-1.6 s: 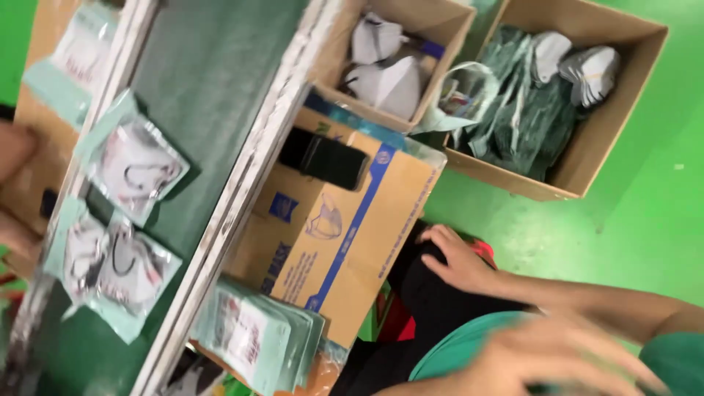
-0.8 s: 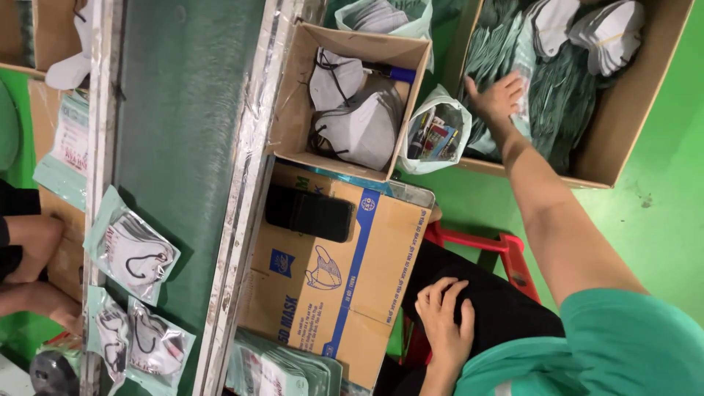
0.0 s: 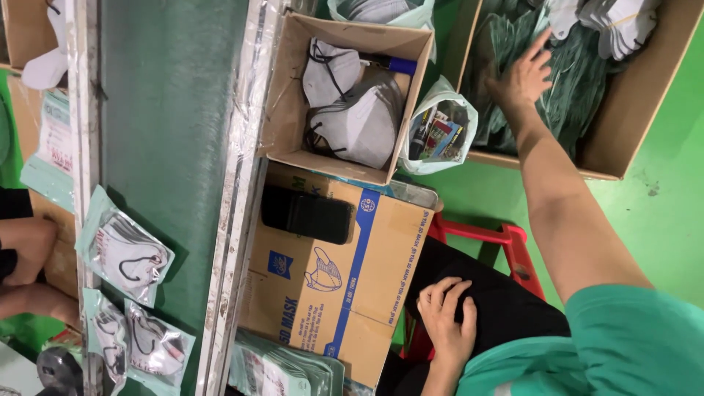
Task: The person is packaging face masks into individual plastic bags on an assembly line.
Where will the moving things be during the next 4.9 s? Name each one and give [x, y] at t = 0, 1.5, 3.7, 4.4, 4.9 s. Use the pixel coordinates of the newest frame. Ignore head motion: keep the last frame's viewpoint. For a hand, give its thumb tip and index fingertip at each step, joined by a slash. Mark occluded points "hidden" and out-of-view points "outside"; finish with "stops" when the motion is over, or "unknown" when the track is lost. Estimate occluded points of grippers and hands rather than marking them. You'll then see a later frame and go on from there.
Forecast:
left hand: [471, 300]/[468, 284] [482, 300]/[480, 285] outside outside outside
right hand: [486, 76]/[556, 29] [572, 104]/[566, 113] [303, 394]/outside [326, 375]/[316, 368] outside

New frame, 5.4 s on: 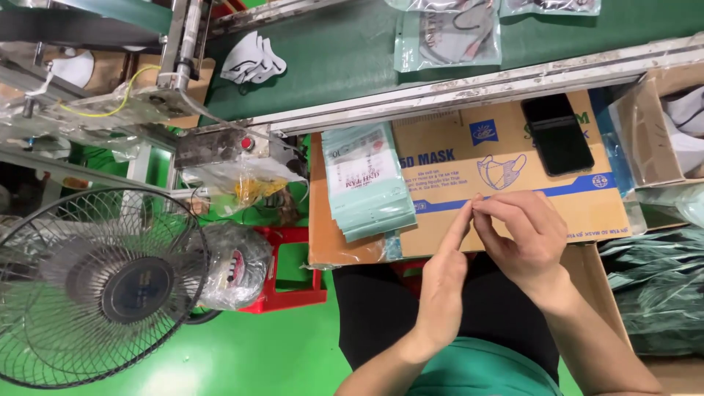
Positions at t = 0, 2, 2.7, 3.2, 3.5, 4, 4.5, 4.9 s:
stack of grey face masks with black loops: [253, 61] [253, 61] [293, 132] [481, 189] [471, 192] outside [646, 151] [680, 146]
left hand: [448, 244]/[468, 206] [285, 230]/[302, 220] [325, 162]/[290, 132] [488, 220]/[473, 164] [455, 236]/[451, 194] [465, 227]/[455, 195] [466, 233]/[460, 201] [466, 231]/[463, 199]
right hand: [479, 203]/[485, 200] [357, 129]/[343, 119] [356, 130]/[338, 124] [495, 211]/[498, 177] [466, 217]/[491, 169] outside [619, 171]/[630, 156] [655, 175]/[682, 154]

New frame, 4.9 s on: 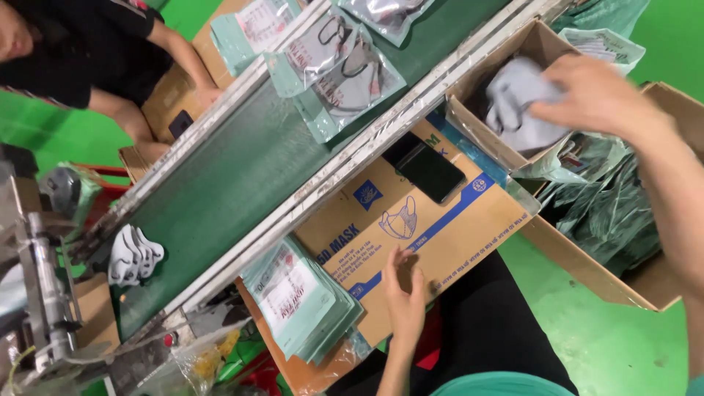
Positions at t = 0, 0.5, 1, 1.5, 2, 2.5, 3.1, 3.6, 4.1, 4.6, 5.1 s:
stack of grey face masks with black loops: [523, 105] [411, 244] [388, 261] [374, 271] [376, 269] [379, 266] [387, 240] [399, 238] [393, 239] [365, 246] [341, 291]
mint-green printed plastic mask bag: [289, 295] [289, 295] [289, 295] [289, 295] [289, 295] [289, 295] [289, 295] [289, 295] [289, 295] [286, 283] [287, 313]
left hand: [418, 271]/[396, 246] [418, 263]/[381, 236] [367, 272]/[380, 251] [376, 273]/[394, 254] [381, 274]/[390, 255] [383, 273]/[394, 258] [391, 262]/[383, 249] [400, 258]/[390, 249] [391, 263]/[342, 238] [317, 319]/[311, 304] [315, 319]/[308, 316]
right hand: [529, 123]/[537, 89] [423, 273]/[406, 210] [408, 258]/[392, 244] [395, 268]/[377, 268] [387, 272]/[372, 266] [386, 271]/[381, 261] [565, 88]/[570, 99] [538, 94]/[539, 65] [406, 244]/[398, 215] [373, 226]/[360, 218] [348, 275]/[341, 259]

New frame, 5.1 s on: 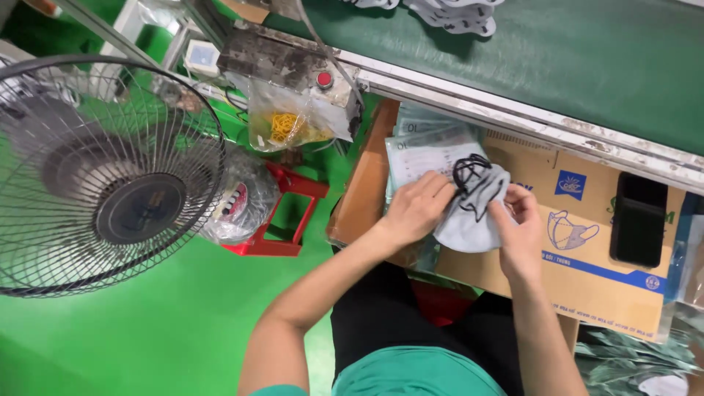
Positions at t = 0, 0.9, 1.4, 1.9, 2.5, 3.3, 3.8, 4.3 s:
stack of grey face masks with black loops: [473, 207] [476, 210] [541, 173] [592, 256] [505, 280] [525, 270] hidden hidden
mint-green printed plastic mask bag: [429, 167] [471, 161] [549, 180] [597, 257] [517, 271] [532, 263] hidden hidden
stack of grey face masks with black loops: [372, 3] [372, 3] [372, 3] [372, 3] [372, 3] [372, 3] [372, 3] outside
left hand: [443, 200]/[448, 194] [484, 210]/[474, 187] [545, 268]/[532, 273] [543, 265]/[568, 247] [500, 241]/[507, 241] [527, 258]/[528, 245] [462, 217]/[447, 174] [438, 184]/[416, 138]
right hand: [493, 205]/[501, 188] [504, 208]/[529, 187] [548, 237]/[548, 233] [601, 267]/[647, 249] [580, 247]/[578, 255] [531, 260]/[534, 254] [577, 79]/[597, 26] [463, 12]/outside

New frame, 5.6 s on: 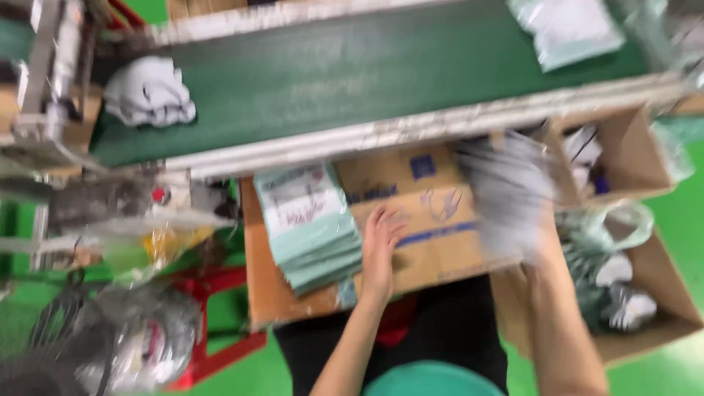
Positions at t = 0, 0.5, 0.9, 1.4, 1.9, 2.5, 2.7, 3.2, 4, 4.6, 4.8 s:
stack of grey face masks with black loops: [508, 192] [425, 208] [430, 222] [443, 234] [466, 239] [452, 234] [458, 236] [433, 246] [448, 245] [455, 240] [457, 242]
left hand: [379, 225]/[379, 206] [391, 219]/[366, 191] [378, 212]/[416, 196] [386, 216]/[380, 210] [433, 230]/[416, 179] [383, 224]/[382, 217] [421, 243]/[406, 203] [407, 245]/[404, 238] [390, 233]/[393, 231] [447, 262]/[441, 239] [415, 242]/[416, 233]
right hand: [492, 192]/[505, 169] [475, 210]/[476, 187] [490, 223]/[490, 200] [508, 226]/[516, 212] [508, 241]/[515, 230] [508, 238]/[517, 231] [500, 245]/[506, 234] [493, 243]/[497, 234] [498, 240]/[504, 231] [500, 243]/[512, 234] [508, 246]/[518, 237]

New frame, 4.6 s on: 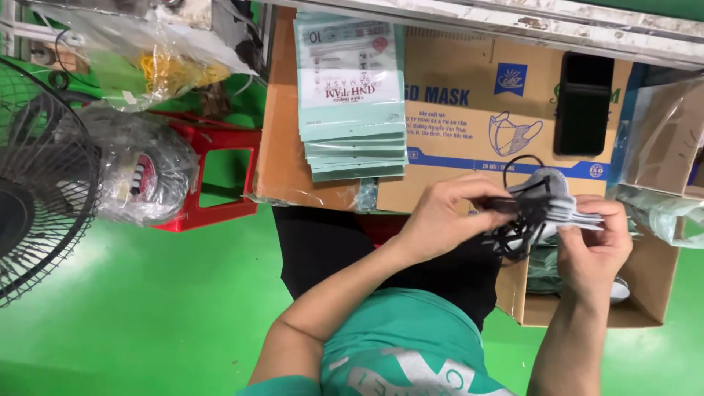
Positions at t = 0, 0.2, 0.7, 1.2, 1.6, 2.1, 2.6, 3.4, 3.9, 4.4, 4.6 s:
stack of grey face masks with black loops: [541, 211] [542, 214] [534, 211] [538, 213] [546, 215] [526, 220] [518, 194] [511, 139] [406, 144] [453, 137] [453, 146]
mint-green printed plastic mask bag: [350, 79] [350, 79] [350, 79] [350, 79] [350, 79] [350, 79] [350, 79] [343, 85] [347, 108] [442, 68] [445, 94]
left hand: [502, 224]/[506, 196] [471, 188]/[476, 177] [496, 212]/[491, 182] [459, 211]/[459, 204] [493, 207]/[477, 141] [462, 161]/[466, 157] [483, 191]/[490, 158] [362, 137]/[365, 119] [369, 146]/[367, 140] [440, 167]/[446, 158] [410, 162]/[381, 120]
right hand: [560, 218]/[580, 213] [569, 225]/[587, 220] [549, 220]/[568, 217] [558, 223]/[578, 221] [572, 224]/[589, 225] [551, 226]/[564, 221] [516, 198]/[564, 166] [531, 136]/[528, 124] [419, 129]/[429, 105] [466, 137]/[480, 129] [483, 144]/[493, 139]

